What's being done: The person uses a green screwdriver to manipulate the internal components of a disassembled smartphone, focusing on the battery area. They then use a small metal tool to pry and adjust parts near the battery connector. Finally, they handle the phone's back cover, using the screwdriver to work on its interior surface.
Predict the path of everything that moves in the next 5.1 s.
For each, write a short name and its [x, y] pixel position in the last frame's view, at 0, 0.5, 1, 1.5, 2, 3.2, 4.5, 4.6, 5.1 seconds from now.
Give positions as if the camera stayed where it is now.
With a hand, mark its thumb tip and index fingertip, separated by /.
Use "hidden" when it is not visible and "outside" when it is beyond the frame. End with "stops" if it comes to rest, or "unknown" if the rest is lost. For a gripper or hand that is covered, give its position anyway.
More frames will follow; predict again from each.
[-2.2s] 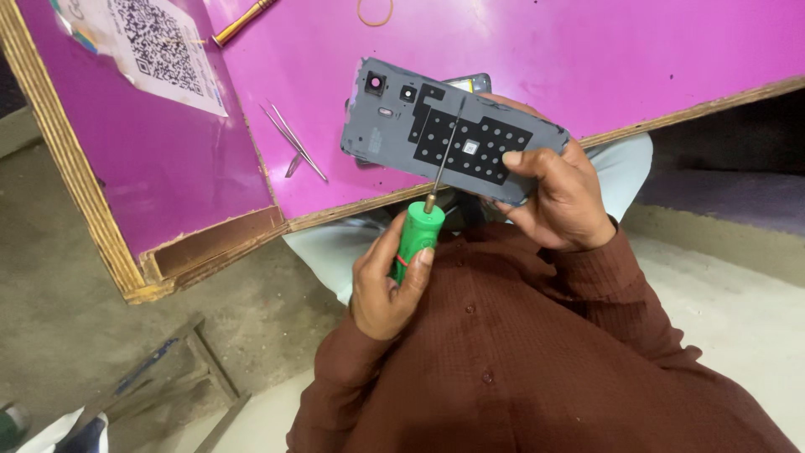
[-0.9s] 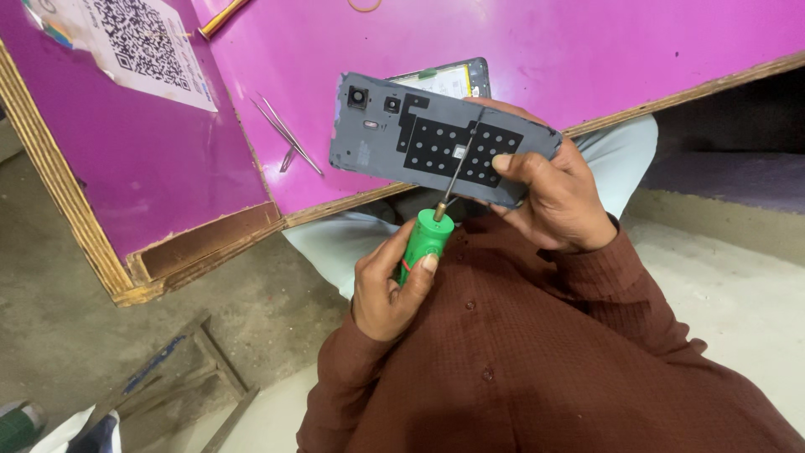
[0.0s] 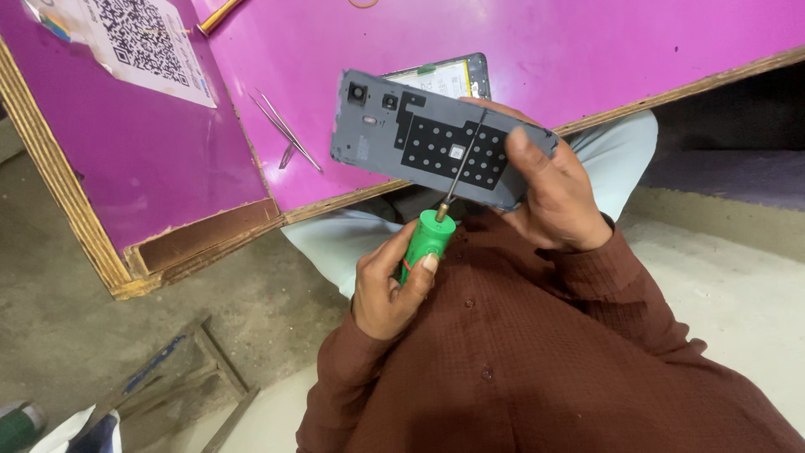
gray phone back cover: [441, 138] [435, 144] [439, 144] [438, 147] [436, 154] [443, 148] [437, 170] [441, 163] [440, 164]
green screwdriver: [431, 237] [450, 245] [460, 247] [462, 247] [455, 245] [446, 247] [462, 260] stops
left hand: [431, 258]/[424, 217] [450, 267]/[443, 226] [458, 270]/[457, 231] [460, 268]/[457, 229] [453, 266]/[451, 226] [445, 269]/[443, 232] [459, 282]/[460, 243] [457, 277]/[456, 238] [455, 277]/[455, 237]
right hand: [517, 136]/[469, 111] [504, 158]/[464, 114] [505, 154]/[458, 116] [497, 156]/[458, 120] [492, 162]/[453, 126] [497, 159]/[464, 121] [490, 187]/[452, 143] [494, 185]/[453, 141] [495, 188]/[459, 138]

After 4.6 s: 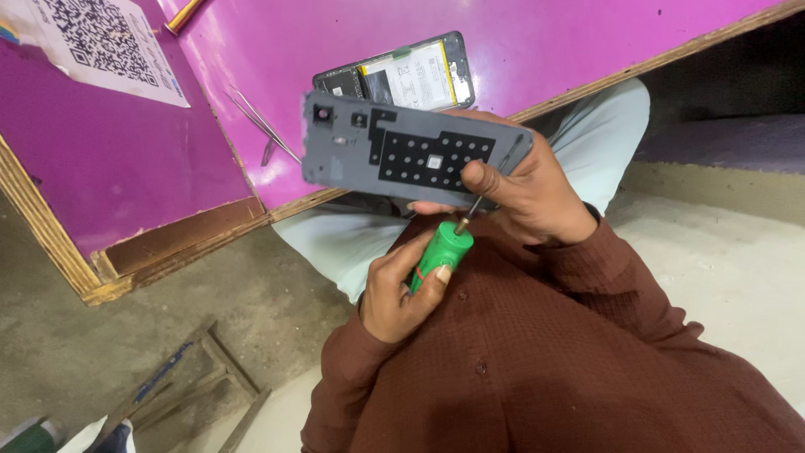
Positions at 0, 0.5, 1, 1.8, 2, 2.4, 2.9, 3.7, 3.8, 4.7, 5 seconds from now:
gray phone back cover: [415, 151] [414, 153] [418, 139] [457, 108] [451, 95] [460, 72] [475, 56] [473, 81] [542, 66] [597, 57] [592, 59]
green screwdriver: [447, 247] [448, 246] [425, 235] [409, 235] [427, 250] [452, 255] [434, 234] [402, 143] [387, 169] [439, 259] [442, 259]
left hand: [445, 267]/[443, 228] [444, 267]/[442, 227] [426, 255]/[418, 217] [410, 257]/[400, 218] [427, 268]/[419, 227] [451, 276]/[449, 236] [435, 255]/[437, 209] [430, 177]/[390, 119] [416, 190]/[374, 142] [445, 286]/[436, 233] [447, 286]/[440, 231]
right hand: [469, 170]/[427, 128] [470, 173]/[433, 124] [543, 95]/[436, 116] [579, 77]/[480, 74] [587, 60]/[484, 76] [610, 75]/[509, 68] [555, 88]/[547, 24] [471, 150]/[441, 125] [516, 122]/[472, 86] [587, 90]/[529, 56] [582, 93]/[527, 55]

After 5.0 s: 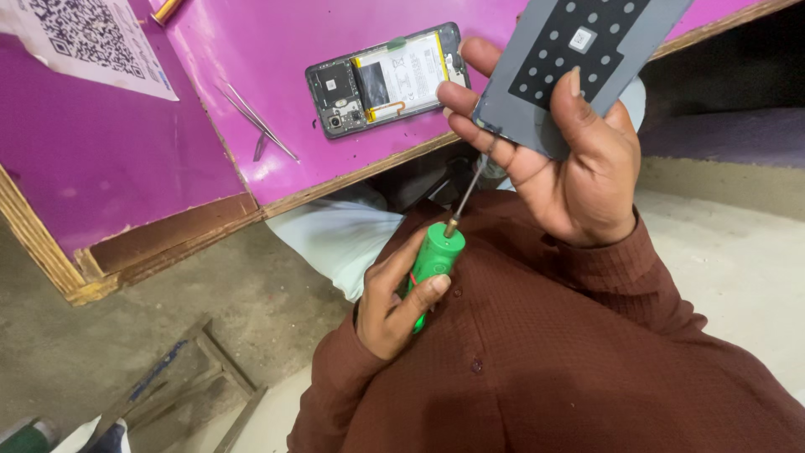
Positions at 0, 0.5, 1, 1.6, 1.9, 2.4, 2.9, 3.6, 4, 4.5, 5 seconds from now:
gray phone back cover: [591, 38] [593, 39] [584, 47] [559, 54] [561, 56] [565, 55] [589, 49] [581, 54] [588, 53] [581, 58] [591, 55]
right hand: [581, 74]/[523, 36] [581, 75]/[526, 44] [570, 80]/[515, 52] [551, 93]/[488, 70] [552, 93]/[490, 70] [560, 89]/[498, 65] [578, 85]/[515, 49] [572, 89]/[508, 66] [577, 88]/[514, 62] [571, 93]/[508, 70] [575, 88]/[512, 65]

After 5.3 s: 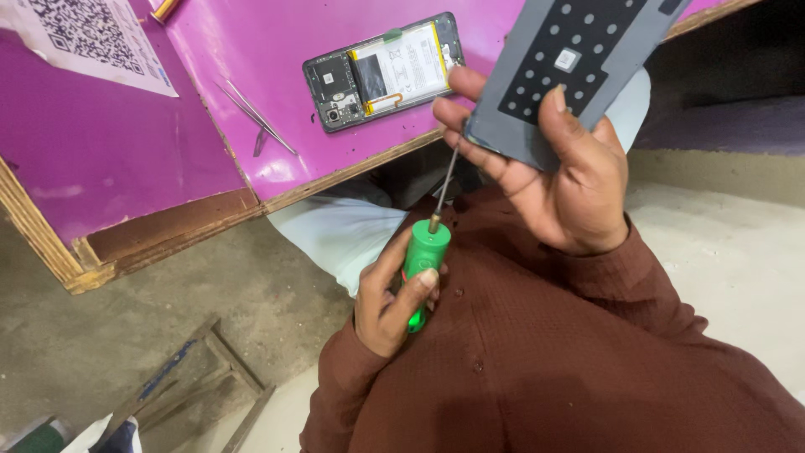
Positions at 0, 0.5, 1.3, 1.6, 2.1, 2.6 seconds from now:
gray phone back cover: [577, 48] [574, 52] [557, 70] [532, 86] [511, 95] [503, 102]
green screwdriver: [426, 249] [423, 250] [401, 260] [381, 257] [380, 261] [376, 265]
left hand: [430, 272]/[429, 223] [429, 276]/[427, 223] [409, 278]/[382, 226] [382, 277]/[363, 223] [373, 278]/[363, 225] [370, 284]/[362, 226]
right hand: [562, 88]/[494, 65] [554, 97]/[492, 73] [547, 130]/[509, 110] [540, 151]/[504, 138] [525, 167]/[499, 163] [517, 171]/[497, 167]

